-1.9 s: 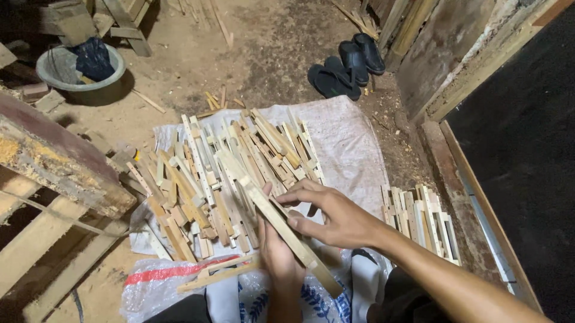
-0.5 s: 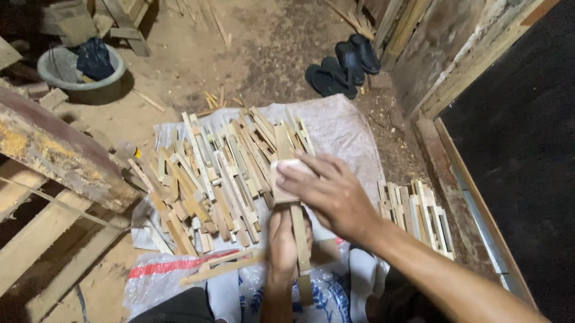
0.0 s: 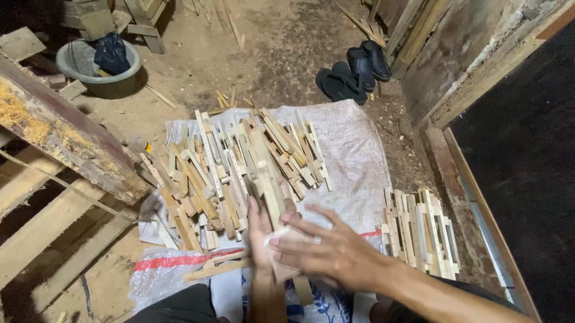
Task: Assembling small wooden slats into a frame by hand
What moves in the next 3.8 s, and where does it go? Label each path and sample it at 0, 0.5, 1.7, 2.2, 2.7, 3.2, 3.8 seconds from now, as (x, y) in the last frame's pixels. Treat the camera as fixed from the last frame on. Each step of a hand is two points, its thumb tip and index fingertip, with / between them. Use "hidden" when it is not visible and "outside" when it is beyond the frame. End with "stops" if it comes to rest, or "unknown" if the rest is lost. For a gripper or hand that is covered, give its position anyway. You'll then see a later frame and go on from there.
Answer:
wooden slat frame: (279, 219) (305, 222) (292, 231) (270, 219) (272, 220) (255, 210) (290, 227)
folded sandpaper piece: (286, 255) (310, 187) (295, 210) (289, 252) (291, 243) (292, 276) (293, 197)
left hand: (251, 200)/(277, 177) (279, 204)/(310, 200) (260, 205)/(287, 194) (242, 207)/(253, 188) (243, 207)/(262, 189) (221, 205)/(238, 183) (271, 206)/(278, 192)
right hand: (296, 255)/(276, 256) (323, 194)/(301, 185) (302, 222)/(285, 211) (307, 263)/(280, 259) (305, 249)/(283, 247) (317, 289)/(295, 300) (303, 212)/(286, 198)

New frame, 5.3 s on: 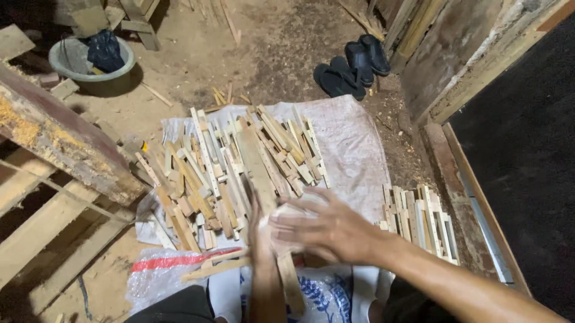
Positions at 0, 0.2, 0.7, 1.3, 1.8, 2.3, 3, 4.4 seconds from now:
wooden slat frame: (272, 219) (300, 225) (299, 228) (306, 232) (305, 233) (299, 236) (272, 223) (420, 238)
folded sandpaper piece: (283, 231) (303, 172) (293, 176) (302, 167) (296, 186) (297, 185) (291, 199) (449, 216)
left hand: (257, 206)/(289, 200) (280, 203)/(306, 197) (285, 208)/(309, 203) (291, 207)/(317, 196) (287, 215)/(307, 239) (287, 211)/(309, 210) (250, 201)/(282, 199) (420, 238)/(410, 231)
right hand: (297, 244)/(274, 236) (311, 188)/(296, 173) (300, 195)/(288, 180) (306, 181)/(294, 170) (303, 199)/(291, 208) (307, 204)/(294, 201) (299, 216)/(289, 207) (436, 237)/(438, 220)

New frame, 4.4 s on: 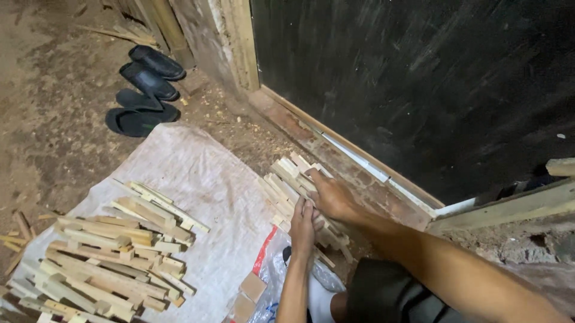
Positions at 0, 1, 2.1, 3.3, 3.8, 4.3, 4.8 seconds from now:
wooden slat frame: hidden hidden outside (88, 321) (152, 322) outside outside
folded sandpaper piece: (311, 171) (260, 201) (109, 302) (56, 306) outside outside (55, 303)
left hand: (308, 203)/(303, 198) (265, 219)/(269, 205) outside/(110, 312) outside/(67, 310) outside/(115, 308) outside/(117, 304) outside/(123, 296)
right hand: (313, 199)/(306, 181) (271, 213)/(266, 200) (118, 310)/(119, 296) (62, 312)/(64, 279) outside outside (79, 312)/(56, 296)

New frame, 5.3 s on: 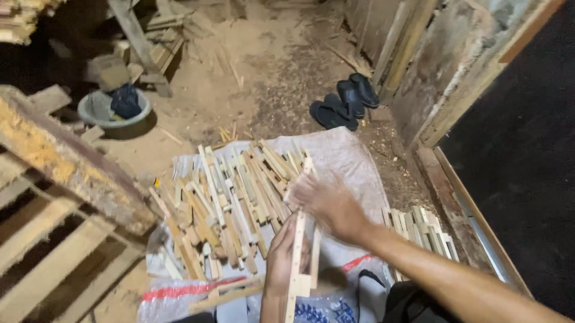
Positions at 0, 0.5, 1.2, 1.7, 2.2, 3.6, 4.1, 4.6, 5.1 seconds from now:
wooden slat frame: (304, 242) (283, 243) (273, 249) (275, 248) (270, 249) (286, 247) (288, 247) (271, 246) (272, 246)
folded sandpaper piece: (298, 192) (276, 243) (270, 303) (269, 285) (267, 277) (276, 221) (278, 207) (264, 264) (264, 276)
left hand: (289, 228)/(298, 209) (268, 236)/(273, 219) (260, 236)/(263, 218) (259, 234)/(259, 217) (260, 233)/(261, 216) (275, 239)/(281, 240) (274, 233)/(289, 231) (271, 242)/(268, 225) (253, 238)/(258, 227)
right hand: (306, 208)/(293, 199) (288, 256)/(266, 249) (285, 320)/(263, 321) (281, 278)/(257, 288) (279, 273)/(250, 291) (278, 233)/(265, 217) (285, 219)/(271, 208) (273, 272)/(252, 273) (275, 288)/(248, 278)

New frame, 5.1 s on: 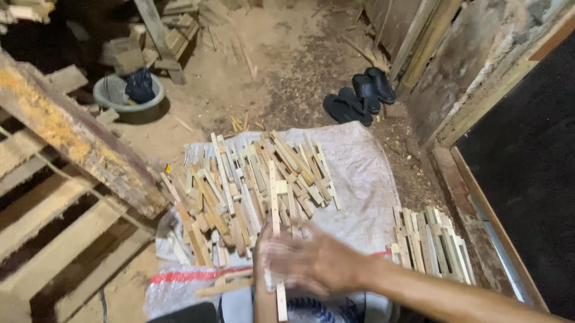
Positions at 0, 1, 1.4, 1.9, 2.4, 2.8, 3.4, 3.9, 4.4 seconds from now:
wooden slat frame: (282, 239) (296, 242) (286, 238) (306, 244) (293, 239) (297, 239) (296, 238) (301, 239) (301, 242)
folded sandpaper piece: (279, 266) (289, 228) (277, 241) (307, 176) (297, 203) (304, 195) (303, 196) (313, 185) (314, 191)
left hand: (264, 229)/(269, 218) (281, 234)/(292, 229) (286, 227)/(298, 219) (294, 226)/(306, 209) (279, 223)/(292, 211) (283, 222)/(294, 205) (283, 224)/(289, 202) (289, 222)/(297, 202) (288, 224)/(299, 204)
right hand: (289, 280)/(262, 268) (296, 236)/(280, 239) (291, 254)/(272, 236) (315, 189)/(304, 174) (309, 212)/(298, 195) (311, 213)/(297, 195) (308, 212)/(295, 201) (328, 191)/(318, 184) (327, 196)/(321, 187)

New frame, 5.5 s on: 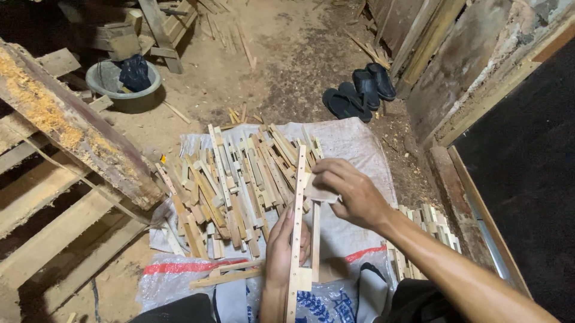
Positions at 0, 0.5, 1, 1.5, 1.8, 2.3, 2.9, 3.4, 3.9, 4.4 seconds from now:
wooden slat frame: (303, 232) (306, 233) (306, 235) (282, 231) (271, 232) (277, 231) (275, 232) (276, 235) (290, 240) (288, 239)
folded sandpaper piece: (320, 190) (320, 190) (322, 189) (303, 200) (297, 227) (299, 217) (297, 252) (296, 261) (301, 194) (291, 204)
left hand: (290, 214)/(302, 193) (293, 214)/(305, 195) (294, 214)/(309, 197) (264, 210)/(281, 205) (265, 214)/(270, 193) (265, 211)/(275, 191) (263, 210)/(274, 192) (264, 215)/(275, 196) (277, 217)/(283, 199) (277, 220)/(297, 221)
right hand: (334, 190)/(319, 187) (329, 186)/(315, 189) (327, 187)/(318, 186) (299, 227)/(293, 222) (306, 249)/(279, 252) (306, 233)/(282, 238) (303, 269)/(283, 273) (302, 280)/(291, 289) (311, 206)/(291, 204) (299, 222)/(280, 214)

